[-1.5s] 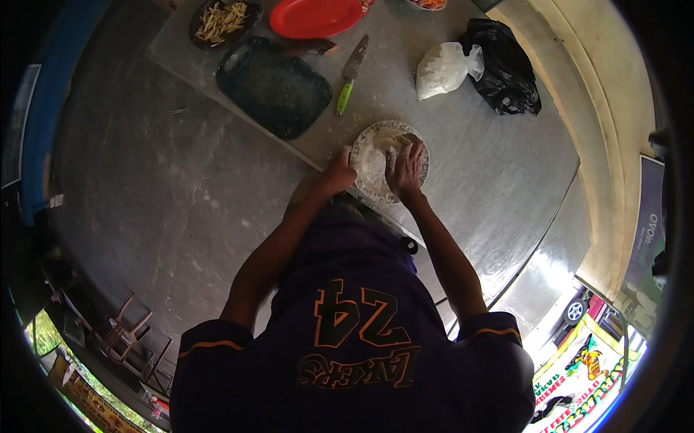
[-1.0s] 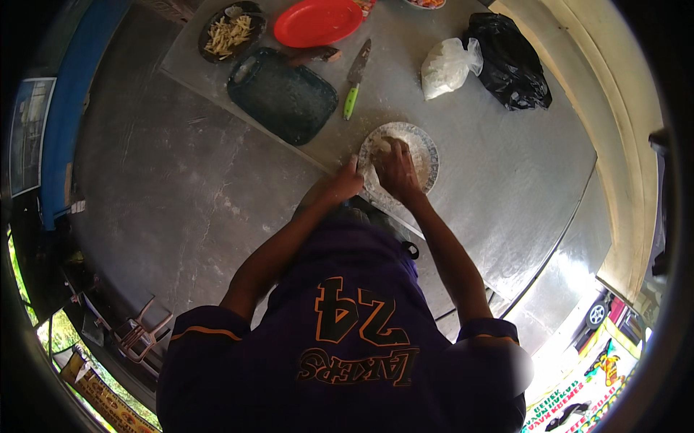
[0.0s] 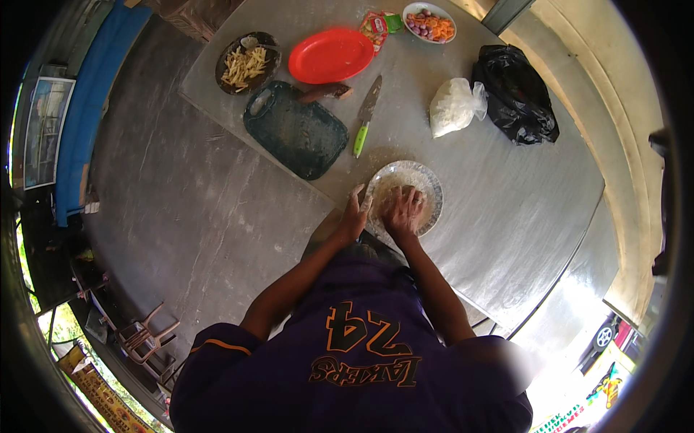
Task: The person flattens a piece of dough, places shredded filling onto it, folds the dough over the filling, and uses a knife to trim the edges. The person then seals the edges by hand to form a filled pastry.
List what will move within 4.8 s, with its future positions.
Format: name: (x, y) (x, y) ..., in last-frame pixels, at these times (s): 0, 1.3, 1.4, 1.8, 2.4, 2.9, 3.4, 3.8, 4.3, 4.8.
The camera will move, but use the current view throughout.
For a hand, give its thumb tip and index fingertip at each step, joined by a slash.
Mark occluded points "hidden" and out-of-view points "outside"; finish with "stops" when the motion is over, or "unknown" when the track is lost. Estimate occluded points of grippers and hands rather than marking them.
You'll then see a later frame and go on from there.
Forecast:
small piece of pale dough: hidden hidden hidden hidden hidden hidden hidden (431, 208) (450, 192) (408, 197)
large floury lump of dough: (399, 204) (398, 204) (400, 206) (415, 199) (414, 209) (413, 208) (412, 216) (405, 214) (410, 196) (408, 205)
left hand: (369, 196)/(359, 183) (399, 165)/(415, 174) (402, 163)/(421, 177) (404, 159)/(440, 190) (405, 175)/(430, 199) (413, 177)/(429, 198) (401, 226)/(407, 205) (405, 211)/(411, 202) (412, 197)/(411, 185) (380, 171)/(405, 166)
right hand: (385, 202)/(397, 186) (406, 198)/(403, 185) (408, 191)/(409, 178) (416, 195)/(420, 189) (421, 200)/(413, 195) (440, 188)/(418, 191) (416, 224)/(419, 204) (430, 212)/(423, 201) (447, 194)/(441, 185) (417, 205)/(409, 195)

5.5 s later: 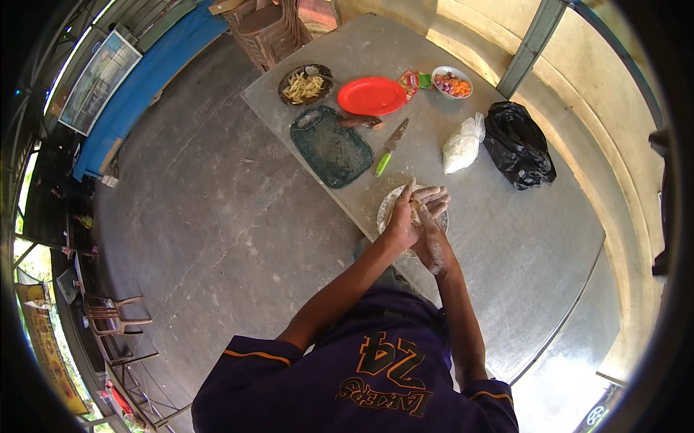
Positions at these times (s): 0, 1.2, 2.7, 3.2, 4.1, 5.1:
small piece of pale dough: (416, 210) (321, 159) (360, 127) (382, 138) (388, 139) (373, 124)
left hand: (408, 180)/(437, 189) (318, 127)/(348, 129) (353, 80)/(401, 105) (395, 92)/(420, 145) (410, 95)/(430, 138) (367, 72)/(414, 112)
right hand: (425, 207)/(416, 196) (330, 150)/(320, 149) (358, 125)/(369, 120) (422, 139)/(436, 132) (406, 140)/(410, 120) (383, 126)/(394, 120)

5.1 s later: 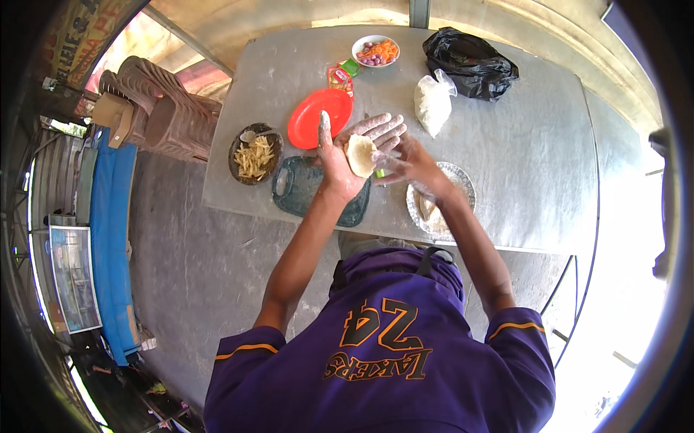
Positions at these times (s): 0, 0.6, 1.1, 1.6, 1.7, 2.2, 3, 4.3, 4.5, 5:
small piece of pale dough: (361, 156) (358, 149) (363, 132) (379, 127) (364, 136) (369, 145) (368, 163) (287, 219) (269, 221) (243, 234)
left hand: (318, 112)/(386, 116) (307, 113)/(369, 98) (304, 99)/(374, 76) (321, 90)/(394, 75) (313, 100)/(382, 84) (318, 105)/(386, 94) (328, 120)/(387, 119) (236, 202)/(284, 169) (217, 207)/(265, 174) (197, 215)/(232, 189)
right hand: (375, 154)/(372, 135) (372, 153)/(359, 145) (371, 147)/(362, 127) (371, 134)/(362, 115) (369, 143)/(359, 128) (367, 146)/(355, 140) (370, 159)/(367, 158) (288, 225)/(284, 215) (264, 233)/(266, 216) (241, 226)/(246, 221)

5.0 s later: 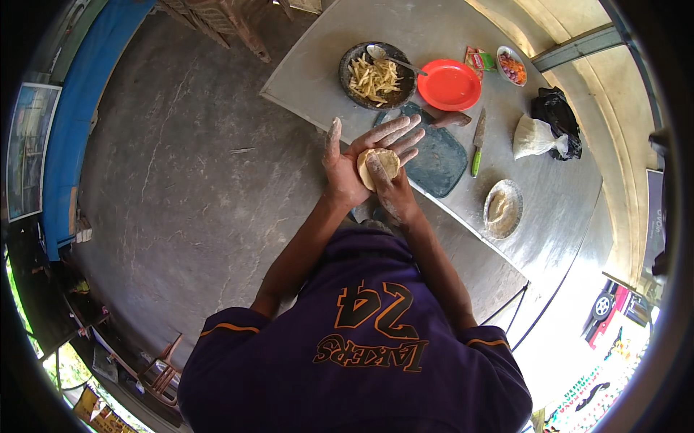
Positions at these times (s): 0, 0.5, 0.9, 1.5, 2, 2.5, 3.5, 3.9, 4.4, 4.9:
small piece of pale dough: (378, 169) (356, 157) (340, 128) (350, 109) (331, 79) (338, 65) (338, 66) (338, 69) (333, 82) (323, 93)
left hand: (327, 117)/(405, 115) (310, 107)/(380, 105) (303, 80)/(350, 74) (325, 64)/(351, 65) (319, 34)/(356, 48) (335, 58)/(341, 54) (331, 65)/(339, 60) (333, 66)/(340, 62) (329, 76)/(334, 72) (320, 87)/(327, 84)
right hand: (370, 157)/(363, 149) (349, 151)/(350, 142) (361, 124)/(372, 86) (356, 110)/(356, 90) (336, 73)/(342, 66) (343, 61)/(349, 56) (334, 64)/(357, 47) (339, 72)/(361, 55) (332, 84)/(350, 78) (331, 93)/(339, 95)

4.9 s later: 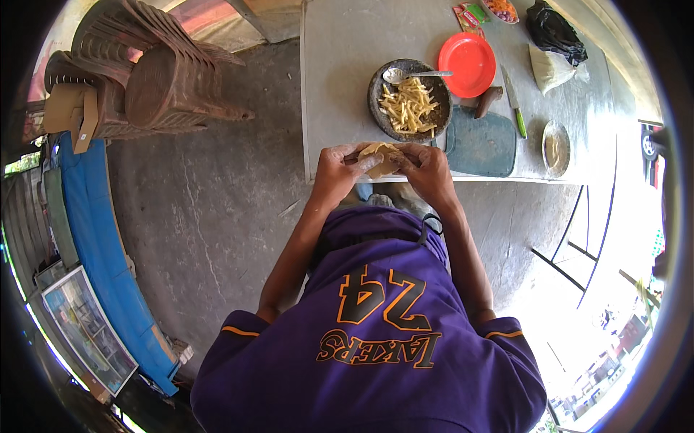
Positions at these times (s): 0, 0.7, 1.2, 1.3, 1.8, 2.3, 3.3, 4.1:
small piece of pale dough: (380, 159) (380, 146) (378, 143) (378, 143) (373, 143) (371, 145) (378, 151) (374, 142)
left hand: (375, 156)/(375, 145) (377, 145)/(371, 131) (371, 139)/(372, 129) (372, 140)/(372, 131) (371, 142)/(365, 128) (367, 135)/(370, 125) (378, 138)/(385, 134) (360, 128)/(373, 125)
right hand: (391, 158)/(394, 149) (385, 156)/(389, 139) (383, 156)/(382, 150) (384, 154)/(382, 153) (381, 155)/(382, 140) (380, 154)/(379, 146) (386, 146)/(385, 132) (382, 154)/(383, 140)

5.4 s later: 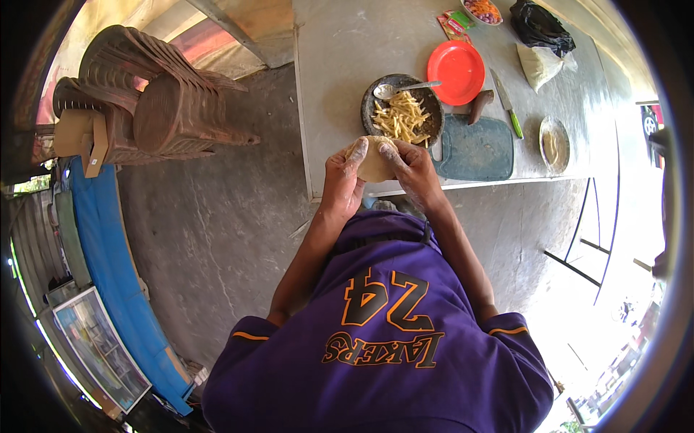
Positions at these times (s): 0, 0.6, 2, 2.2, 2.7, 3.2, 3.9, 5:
small piece of pale dough: (375, 159) (376, 167) (408, 155) (408, 160) (401, 155) stops
left hand: (360, 142)/(375, 140) (355, 145)/(372, 145) (396, 143)/(397, 138) (399, 146)/(399, 142) (393, 146)/(390, 135) stops
right hand: (381, 148)/(374, 148) (389, 148)/(374, 158) (419, 140)/(411, 151) (420, 150)/(407, 155) (412, 158)/(406, 150) (415, 145)/(409, 146) (413, 144)/(408, 145) (413, 156)/(407, 151)

